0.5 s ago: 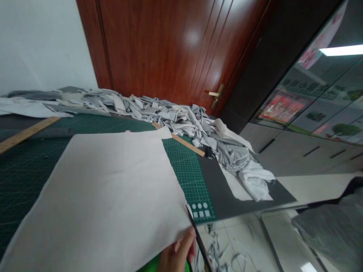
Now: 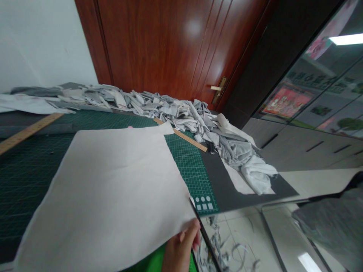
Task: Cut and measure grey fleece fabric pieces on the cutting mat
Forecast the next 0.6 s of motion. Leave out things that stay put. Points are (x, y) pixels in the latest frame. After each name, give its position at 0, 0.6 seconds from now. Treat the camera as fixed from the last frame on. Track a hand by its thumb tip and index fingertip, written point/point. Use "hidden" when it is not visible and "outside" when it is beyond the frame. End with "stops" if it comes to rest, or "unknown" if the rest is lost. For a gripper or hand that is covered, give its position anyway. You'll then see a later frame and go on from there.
left hand: (197, 216)/(194, 249) (198, 217)/(196, 242)

